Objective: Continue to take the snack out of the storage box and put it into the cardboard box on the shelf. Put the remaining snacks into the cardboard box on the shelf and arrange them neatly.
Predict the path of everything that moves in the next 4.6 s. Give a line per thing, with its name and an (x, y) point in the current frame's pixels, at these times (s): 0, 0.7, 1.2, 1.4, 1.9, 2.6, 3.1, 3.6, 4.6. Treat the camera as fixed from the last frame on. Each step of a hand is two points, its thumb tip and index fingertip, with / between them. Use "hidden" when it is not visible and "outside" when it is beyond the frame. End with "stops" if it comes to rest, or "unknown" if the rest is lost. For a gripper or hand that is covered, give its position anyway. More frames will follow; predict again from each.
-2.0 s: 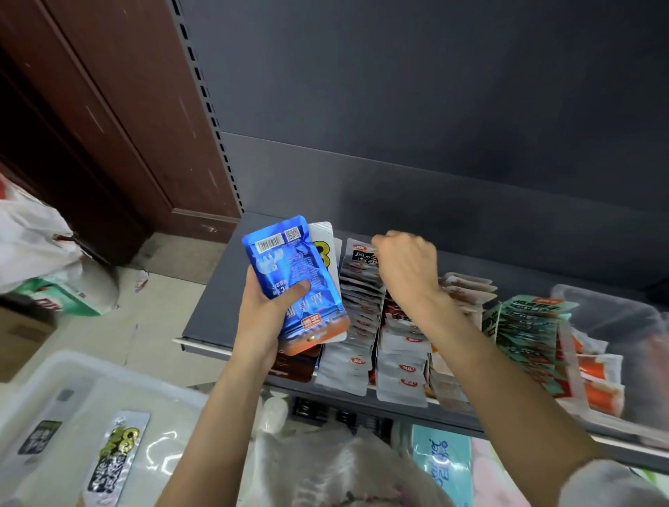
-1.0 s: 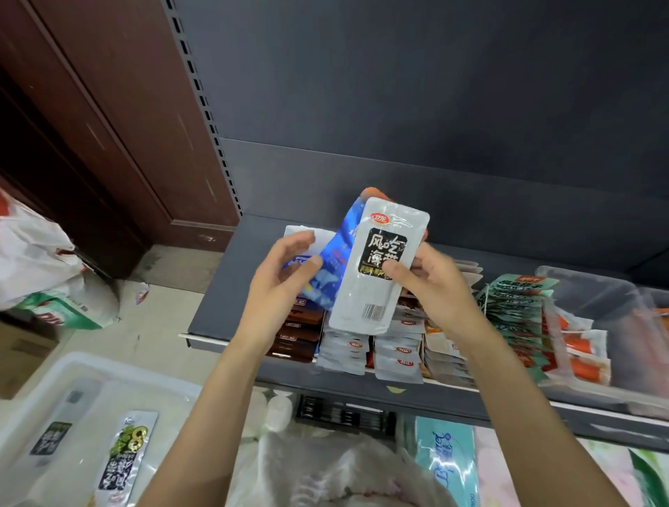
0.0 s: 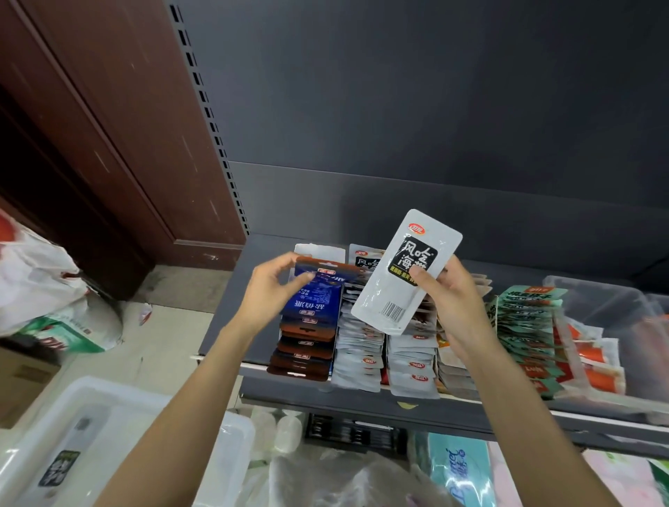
white kelp snack packet: (407, 272) (395, 284) (428, 275) (411, 256) (399, 235) (365, 261) stops
white kelp snack packet: (151, 465) (151, 465) (151, 465) (151, 465) (151, 465) (151, 465) (151, 465) outside (95, 505)
white kelp snack packet: (61, 466) (61, 466) (61, 466) (61, 466) (61, 466) (61, 466) (61, 466) (61, 466) outside
left hand: (311, 274)/(313, 257) (304, 314)/(305, 304) (413, 339)/(402, 278) (378, 276)/(390, 262) (372, 301)/(363, 266) (356, 291)/(362, 273) (170, 425)/(175, 426) outside outside
right hand: (413, 267)/(413, 247) (400, 279)/(400, 263) (414, 277)/(424, 260) (422, 264)/(444, 220) (419, 233)/(418, 214) (384, 269)/(376, 266) (280, 373)/(268, 363) (136, 489)/(114, 488) (152, 498)/(123, 461)

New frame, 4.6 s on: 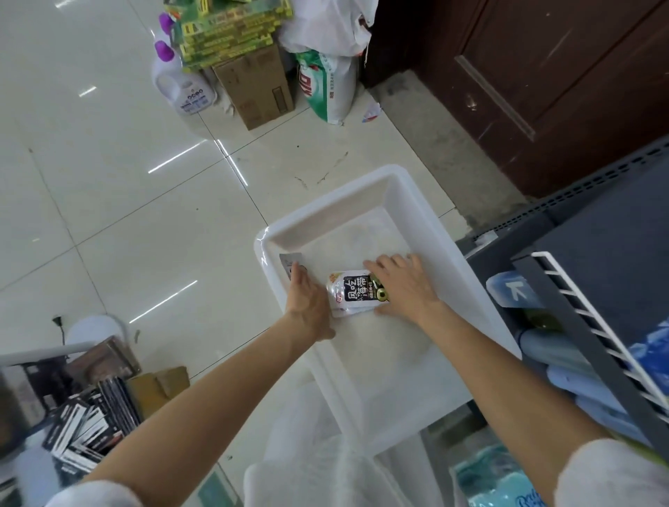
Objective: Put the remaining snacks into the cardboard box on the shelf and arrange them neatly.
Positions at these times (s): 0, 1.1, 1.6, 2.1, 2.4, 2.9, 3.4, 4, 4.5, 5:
white kelp snack packet: (361, 289) (400, 303) (464, 307) outside outside hidden outside outside outside hidden
white kelp snack packet: (350, 309) (376, 304) (414, 292) (638, 393) outside outside outside outside outside outside
white kelp snack packet: (294, 269) (358, 246) (352, 274) outside outside outside outside outside hidden hidden
left hand: (331, 321)/(318, 282) (339, 249)/(328, 245) (340, 274)/(337, 259) (617, 419)/(620, 340) outside outside outside outside outside unknown
right hand: (374, 309)/(368, 260) (389, 325)/(420, 312) (423, 311)/(446, 299) outside outside unknown

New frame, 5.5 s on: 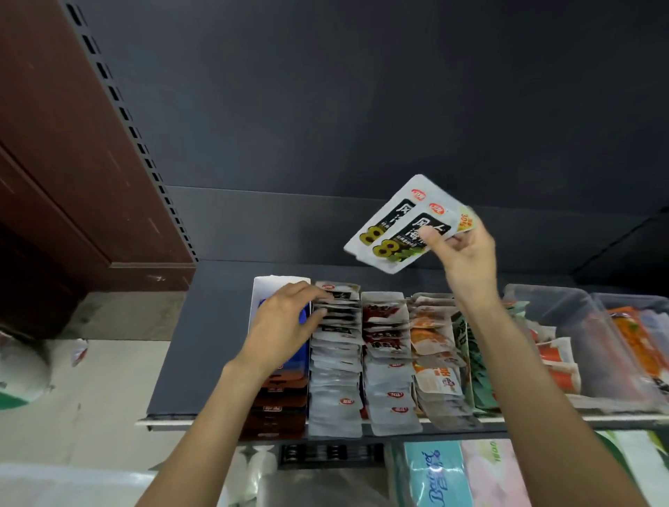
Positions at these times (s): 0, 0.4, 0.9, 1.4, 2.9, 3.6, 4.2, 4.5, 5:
white kelp snack packet: (416, 234) (355, 255) (343, 280) (341, 289) (350, 283) stops
white kelp snack packet: (392, 217) (327, 247) (322, 274) (331, 283) (341, 273) stops
stack of green and orange snack packets: (481, 366) (481, 366) (481, 366) (481, 366) (511, 366) (500, 357) stops
left hand: (324, 309)/(331, 292) (321, 306)/(330, 299) (321, 306)/(328, 298) (324, 304)/(327, 294) (510, 389)/(499, 360) (493, 349)/(498, 344) (499, 385)/(502, 362) (485, 385)/(511, 385) (486, 381)/(503, 362)
right hand: (421, 229)/(433, 204) (353, 245)/(355, 224) (347, 273)/(339, 259) (341, 292)/(341, 280) (504, 326)/(493, 300) (503, 324)/(488, 300) (506, 351)/(497, 307) stops

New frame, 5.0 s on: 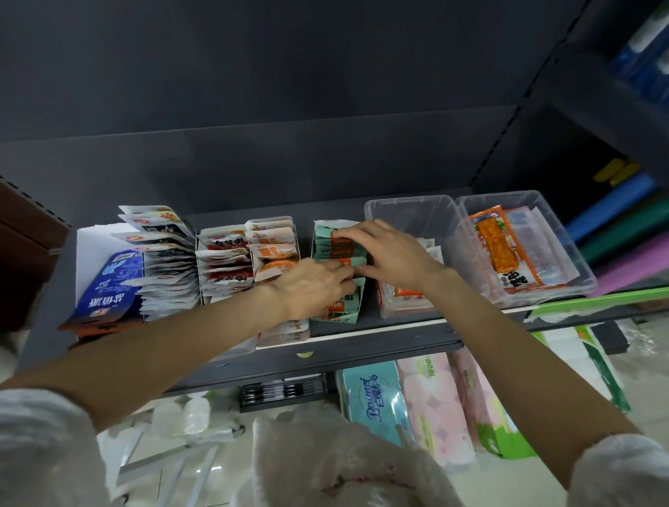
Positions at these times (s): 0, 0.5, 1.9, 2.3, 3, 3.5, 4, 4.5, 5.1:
left hand: (333, 298)/(353, 278) (315, 289)/(327, 297) (321, 269)/(340, 264) (321, 264)/(328, 260) (330, 285)/(334, 289) (354, 298)/(355, 296) (340, 299)/(350, 295) (342, 299)/(314, 265) (319, 257)/(308, 242)
right hand: (353, 264)/(336, 227) (354, 267)/(338, 228) (350, 268)/(341, 241) (345, 291)/(339, 235) (350, 271)/(339, 224) (358, 285)/(343, 238) (364, 287)/(352, 259) (352, 315)/(368, 263) (343, 278)/(363, 232)

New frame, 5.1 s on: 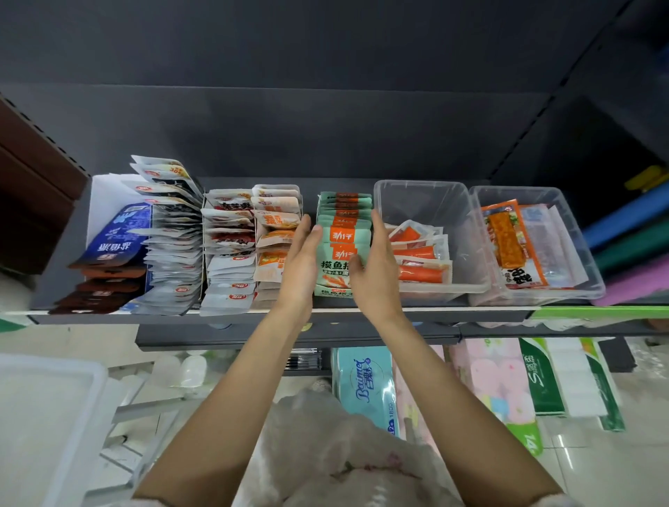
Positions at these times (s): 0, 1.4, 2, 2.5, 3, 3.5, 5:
stack of green and orange snack packets: (342, 244) (346, 237) (348, 237) (350, 236) (350, 233) (350, 233) (352, 249)
left hand: (320, 228)/(312, 213) (330, 207)/(316, 187) (337, 197)/(319, 173) (350, 271)/(319, 225) (345, 226)/(323, 194) (340, 204)/(320, 185) (333, 221)/(340, 206)
right hand: (343, 253)/(368, 209) (349, 206)/(367, 178) (353, 198)/(370, 166) (378, 205)/(390, 167) (347, 214)/(362, 179) (348, 195)/(348, 169) (362, 222)/(369, 192)

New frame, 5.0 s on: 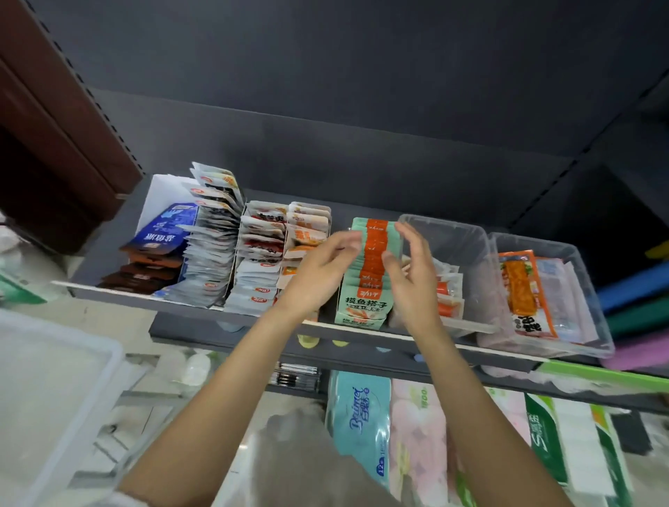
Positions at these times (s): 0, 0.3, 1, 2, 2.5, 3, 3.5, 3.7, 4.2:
stack of white and orange snack packets: (304, 246) (304, 246) (295, 263) (302, 263) (299, 266) (299, 265) (302, 259) stops
left hand: (359, 242)/(367, 230) (262, 287)/(266, 278) (291, 242)/(297, 238) (287, 299)/(296, 279) (306, 249)/(305, 226) (282, 254)/(296, 243) (296, 266)/(297, 254) (292, 258)/(294, 258) (291, 242)/(284, 202)
right hand: (384, 247)/(394, 222) (329, 275)/(327, 245) (316, 227)/(309, 221) (314, 224)/(304, 222) (312, 249)/(310, 227) (313, 247)/(303, 225) (322, 251)/(324, 211) (306, 264)/(311, 238) (317, 245)/(338, 205)

